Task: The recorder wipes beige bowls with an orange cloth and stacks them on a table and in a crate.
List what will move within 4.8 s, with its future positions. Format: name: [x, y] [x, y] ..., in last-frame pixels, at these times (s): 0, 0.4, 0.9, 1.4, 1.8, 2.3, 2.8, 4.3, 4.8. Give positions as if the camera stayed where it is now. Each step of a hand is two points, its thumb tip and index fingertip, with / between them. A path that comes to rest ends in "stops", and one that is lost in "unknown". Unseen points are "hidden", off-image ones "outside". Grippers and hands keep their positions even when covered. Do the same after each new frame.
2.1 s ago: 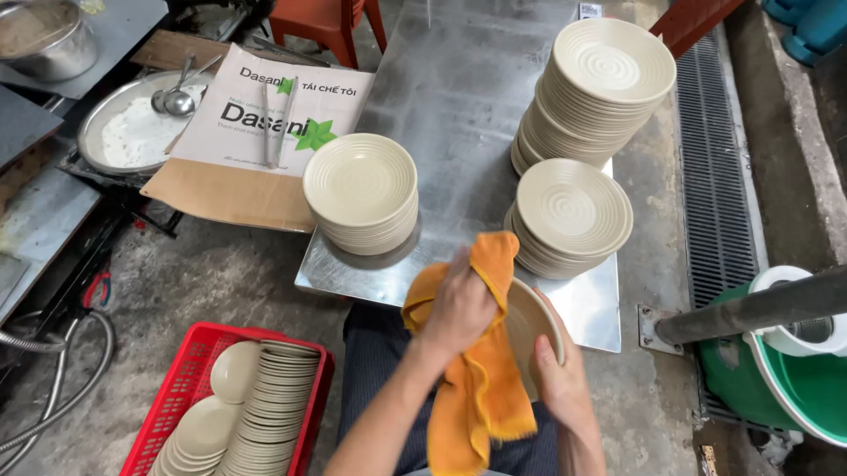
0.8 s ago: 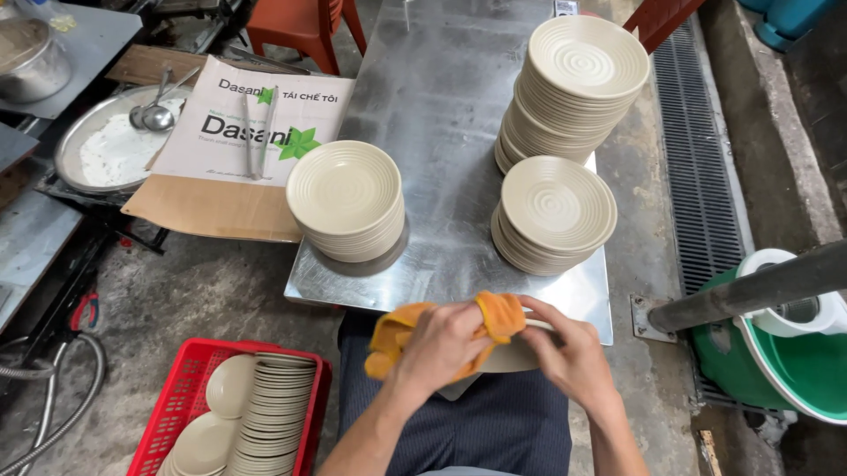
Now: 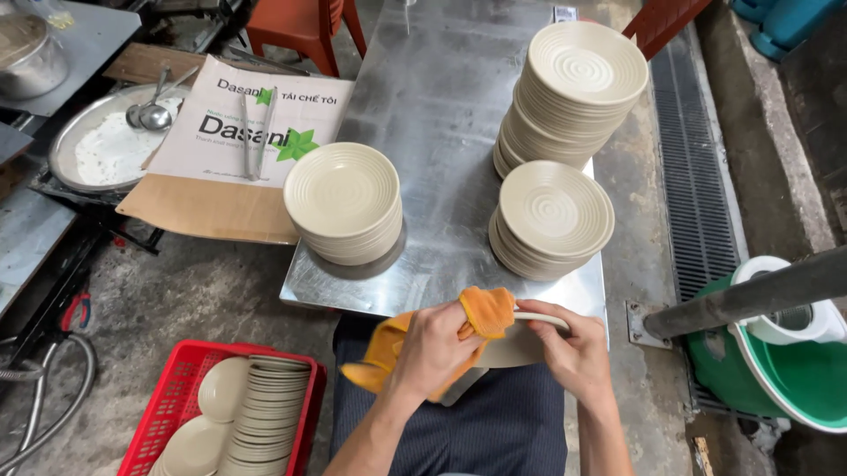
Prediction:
orange cloth: [430, 337] [467, 354] [475, 344] [436, 323] [450, 355] [469, 349] [479, 348] [539, 390] [547, 391]
beige shallow bowl: [510, 338] [494, 304] [515, 313] [510, 328] [490, 306] [531, 315] [542, 329] [594, 377] [583, 363]
left hand: [488, 328]/[476, 316] [449, 302]/[439, 285] [463, 309]/[456, 294] [456, 332]/[448, 320] [451, 322]/[432, 296] [480, 349]/[469, 326] [502, 352]/[493, 343] [554, 415]/[557, 379] [566, 426]/[559, 380]
right hand: [534, 320]/[525, 301] [539, 314]/[529, 299] [559, 307]/[551, 294] [531, 311]/[530, 295] [528, 312]/[510, 294] [588, 297]/[569, 298] [576, 301]/[593, 298] [573, 297]/[559, 271] [583, 304]/[566, 285]

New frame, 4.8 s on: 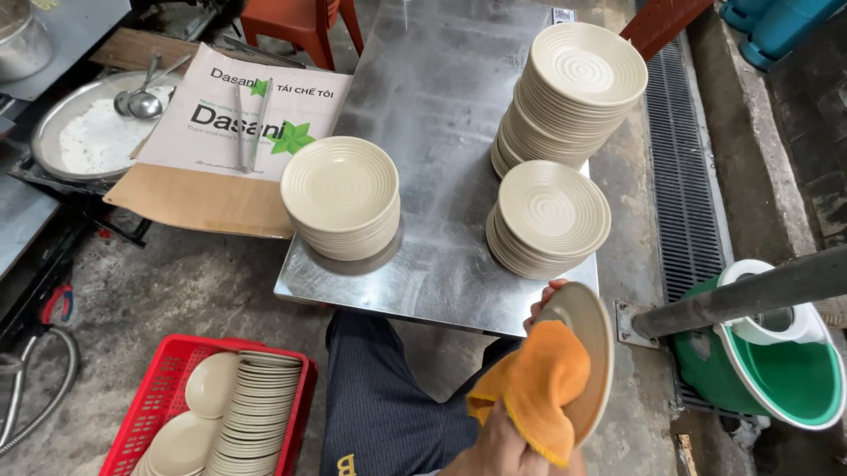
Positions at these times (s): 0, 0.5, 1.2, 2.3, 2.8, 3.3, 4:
orange cloth: [540, 386] [410, 379] [431, 388] [425, 303] [438, 307] [462, 333] [464, 328]
beige shallow bowl: [574, 360] [582, 203] [559, 213] stops
beige shallow bowl: [339, 182] [339, 182] [339, 182] [464, 313] [487, 333] [456, 320] [459, 316]
left hand: [558, 420]/[552, 375] [380, 348]/[402, 335] [405, 363]/[423, 349] [463, 320]/[451, 283] [476, 314]/[480, 288] [503, 347]/[510, 308] [503, 339]/[509, 297]
right hand: [575, 301]/[558, 282] [640, 176]/[644, 170] [392, 171]/[430, 150] [509, 311]/[502, 271] [523, 335]/[507, 301] [521, 331]/[490, 308] [525, 330]/[490, 309]

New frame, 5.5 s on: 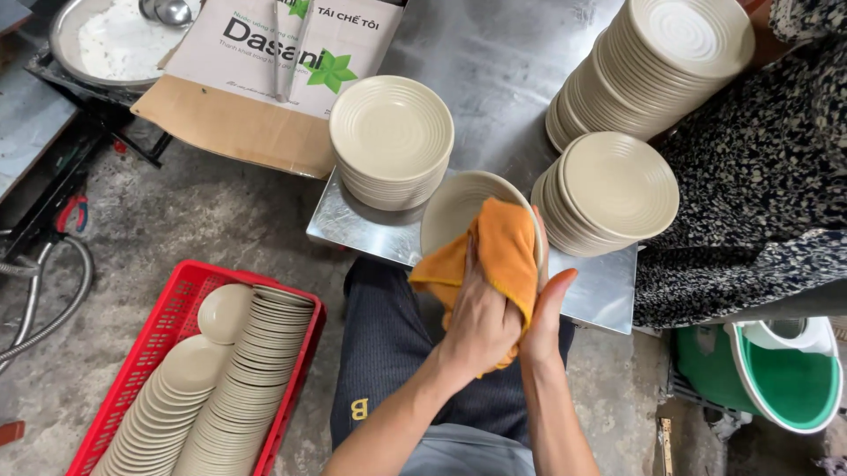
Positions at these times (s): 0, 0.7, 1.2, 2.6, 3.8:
orange cloth: [492, 264] [464, 264] [485, 271] [468, 263] [464, 275]
beige shallow bowl: [479, 231] [466, 246] [473, 234] [498, 221] [526, 262]
left hand: [528, 288]/[522, 241] [508, 281]/[510, 236] [513, 309]/[523, 269] [441, 212]/[438, 195] [478, 251]/[473, 226]
right hand: [571, 272]/[532, 218] [543, 277]/[501, 247] [564, 262]/[501, 238] [548, 298]/[562, 259] [552, 232]/[557, 214]

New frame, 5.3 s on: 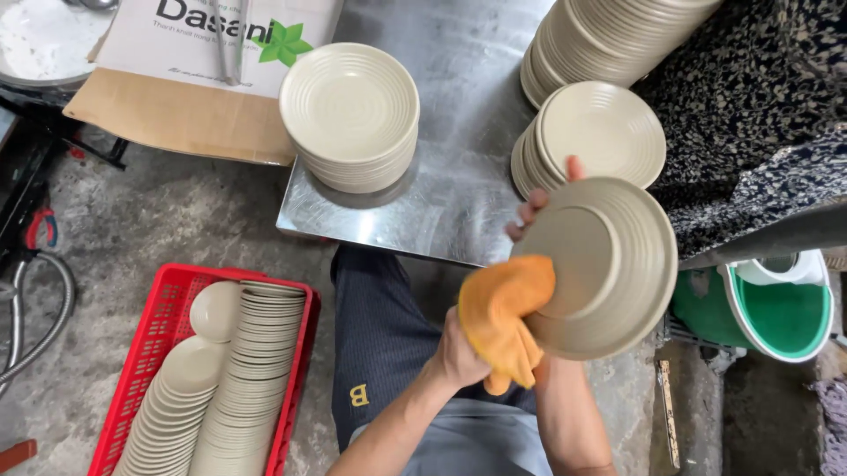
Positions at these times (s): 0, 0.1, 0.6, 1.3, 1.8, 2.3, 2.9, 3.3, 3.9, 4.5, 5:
orange cloth: [503, 315] [498, 295] [515, 312] [471, 300] [461, 304] [451, 313] [379, 308] [373, 296] [382, 253] [481, 242] [490, 265]
beige shallow bowl: [592, 268] [577, 261] [556, 276] [613, 134] stops
beige shallow bowl: [348, 102] [348, 102] [348, 102] [348, 102] [348, 102] [348, 102] [387, 81] [354, 85] [452, 238] [562, 278] [582, 288]
left hand: [521, 334]/[516, 303] [514, 320]/[512, 299] [532, 329]/[521, 301] [465, 287]/[473, 276] [465, 305]/[464, 292] [441, 296]/[455, 293] [392, 304]/[380, 284] [366, 279]/[368, 261] [431, 247]/[420, 222] [526, 261]/[528, 218] [541, 260]/[549, 215]
right hand: [584, 209]/[584, 156] [569, 214]/[560, 158] [544, 217]/[541, 174] [686, 145]/[680, 141] unknown

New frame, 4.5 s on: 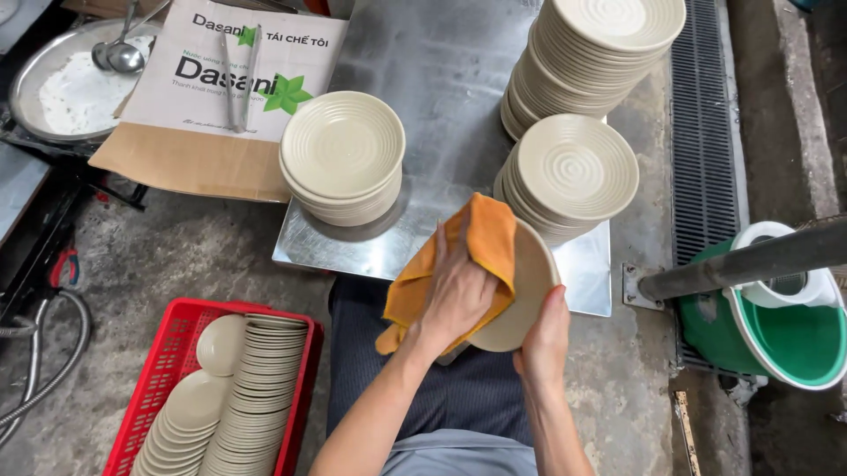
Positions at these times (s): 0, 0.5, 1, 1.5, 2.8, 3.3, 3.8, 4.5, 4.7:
orange cloth: [461, 262] [468, 282] [481, 279] [489, 295] [487, 279] [475, 303] [472, 332] [464, 303] [454, 299]
beige shallow bowl: [500, 284] [513, 291] [460, 259] [462, 250] [457, 247] [533, 299] [524, 318] [512, 270] [524, 290]
left hand: [503, 278]/[502, 238] [515, 276]/[519, 234] [534, 290]/[528, 236] [524, 320]/[519, 270] [527, 306]/[524, 259] [493, 272]/[491, 241] [482, 289]/[487, 265] [455, 264]/[454, 245] [465, 272]/[468, 246]
right hand: [556, 283]/[532, 255] [560, 291]/[535, 256] [565, 279]/[520, 246] [552, 269]/[520, 234] [564, 267]/[530, 236] [547, 294]/[522, 259] [512, 298]/[503, 273] [556, 270]/[550, 275] [534, 305]/[521, 264]

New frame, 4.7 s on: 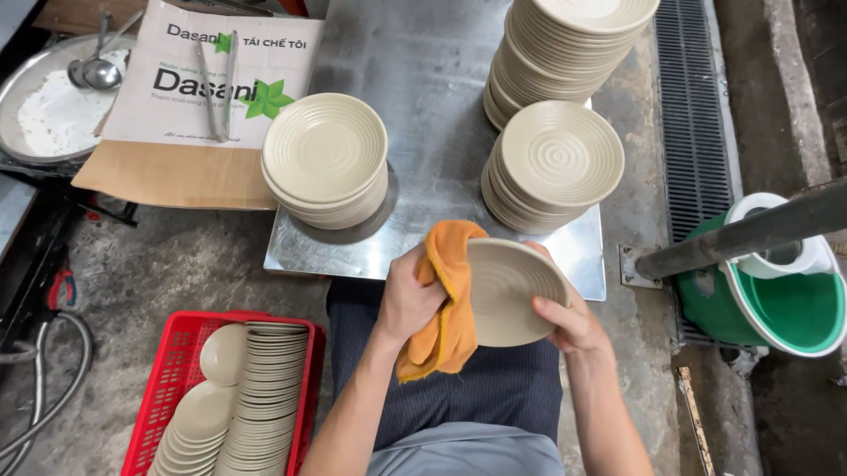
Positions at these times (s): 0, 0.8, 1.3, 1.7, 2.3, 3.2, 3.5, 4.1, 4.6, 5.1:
orange cloth: [445, 301] [464, 293] [457, 277] [467, 283] [477, 274] [498, 279] [541, 326] [528, 352] [449, 339] [430, 334]
beige shallow bowl: [503, 292] [513, 267] [511, 275] [508, 240] [529, 249] [547, 313] [595, 296] [608, 234] [571, 154] [572, 157]
left hand: [454, 274]/[455, 247] [462, 267]/[456, 253] [468, 256]/[466, 233] [463, 260]/[454, 241] [478, 279]/[465, 256] [513, 299]/[515, 273] [571, 356]/[574, 305] [514, 361]/[520, 355] [421, 330]/[436, 311] [407, 340]/[418, 322]
right hand: [524, 302]/[510, 262] [537, 254]/[532, 231] [533, 250]/[538, 225] [554, 247]/[544, 232] [567, 240]/[543, 226] [554, 246]/[537, 204] [566, 236]/[553, 199] [629, 191]/[630, 199] [630, 131]/[630, 129] [422, 132]/[451, 106]

